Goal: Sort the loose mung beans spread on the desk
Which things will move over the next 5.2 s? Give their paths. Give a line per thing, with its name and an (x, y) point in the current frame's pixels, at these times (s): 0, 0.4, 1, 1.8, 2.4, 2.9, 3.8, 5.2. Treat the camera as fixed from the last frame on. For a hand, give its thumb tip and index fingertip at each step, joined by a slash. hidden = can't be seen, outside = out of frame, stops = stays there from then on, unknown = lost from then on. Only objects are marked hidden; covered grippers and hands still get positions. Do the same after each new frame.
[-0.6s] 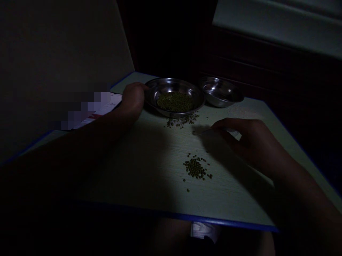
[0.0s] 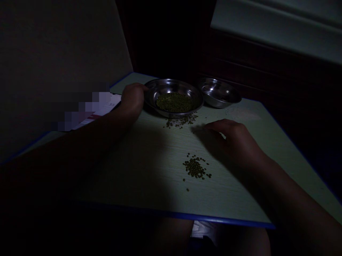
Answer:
clear plastic scraper: (203, 130) (214, 135) (220, 125) (201, 138) (201, 130) (198, 136) (217, 135) (218, 155)
right hand: (210, 134)/(195, 132) (225, 134)/(210, 137) (231, 127)/(218, 125) (211, 142)/(194, 145) (207, 137)/(193, 137) (203, 136)/(192, 141) (226, 136)/(209, 139) (221, 147)/(212, 152)

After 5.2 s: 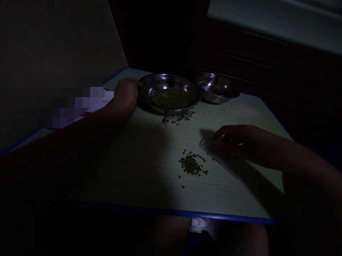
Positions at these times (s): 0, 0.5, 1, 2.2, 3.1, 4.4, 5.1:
clear plastic scraper: (216, 151) (192, 142) (188, 141) (212, 118) (231, 113) (210, 111) (215, 110)
right hand: (219, 144)/(210, 148) (203, 139)/(184, 140) (197, 140)/(179, 140) (217, 119)/(210, 113) (236, 109)/(229, 102) (213, 114)/(207, 108) (220, 111)/(208, 107)

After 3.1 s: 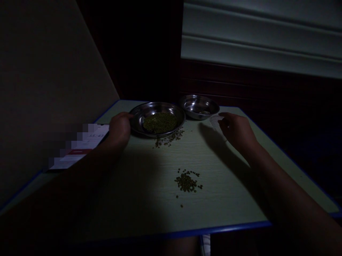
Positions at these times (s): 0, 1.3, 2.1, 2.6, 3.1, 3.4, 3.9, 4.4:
clear plastic scraper: (217, 124) (199, 126) (203, 124) (202, 135) (193, 136) (192, 136) (218, 125) (213, 130)
right hand: (220, 121)/(214, 115) (202, 128)/(195, 123) (208, 125)/(196, 122) (209, 135)/(196, 134) (195, 130)/(190, 127) (194, 131)/(190, 128) (219, 125)/(214, 122) (217, 127)/(211, 124)

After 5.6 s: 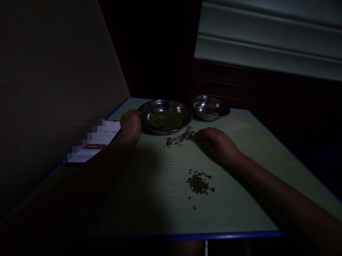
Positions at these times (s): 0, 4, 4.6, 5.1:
clear plastic scraper: (197, 135) (193, 139) (200, 141) (203, 145)
right hand: (205, 140)/(192, 137) (205, 142)/(192, 140) (209, 145)/(195, 144) (215, 150)/(198, 145)

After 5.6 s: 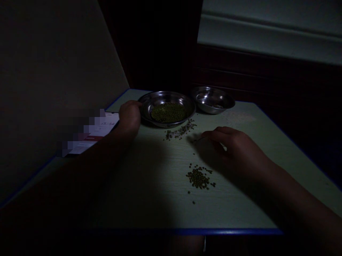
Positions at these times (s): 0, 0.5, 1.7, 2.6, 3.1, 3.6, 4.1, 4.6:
clear plastic scraper: (201, 139) (200, 139) (202, 138) (203, 145) (203, 145) (228, 123) (199, 139) (195, 162)
right hand: (214, 147)/(196, 141) (208, 145)/(195, 142) (214, 144)/(201, 142) (218, 151)/(201, 149) (211, 148)/(197, 148) (234, 124)/(226, 120) (210, 147)/(197, 143) (205, 164)/(185, 164)

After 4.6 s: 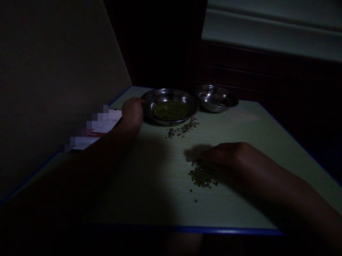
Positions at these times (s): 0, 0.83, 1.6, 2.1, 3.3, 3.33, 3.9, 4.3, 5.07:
clear plastic scraper: (198, 161) (205, 130) (202, 121) (200, 126) (207, 134) (207, 135) (213, 131) (210, 131) (208, 132)
right hand: (208, 162)/(188, 162) (211, 131)/(201, 126) (212, 124)/(201, 122) (207, 127)/(196, 126) (217, 135)/(204, 133) (217, 134)/(205, 132) (220, 133)/(208, 130) (219, 132)/(207, 129) (217, 133)/(205, 130)

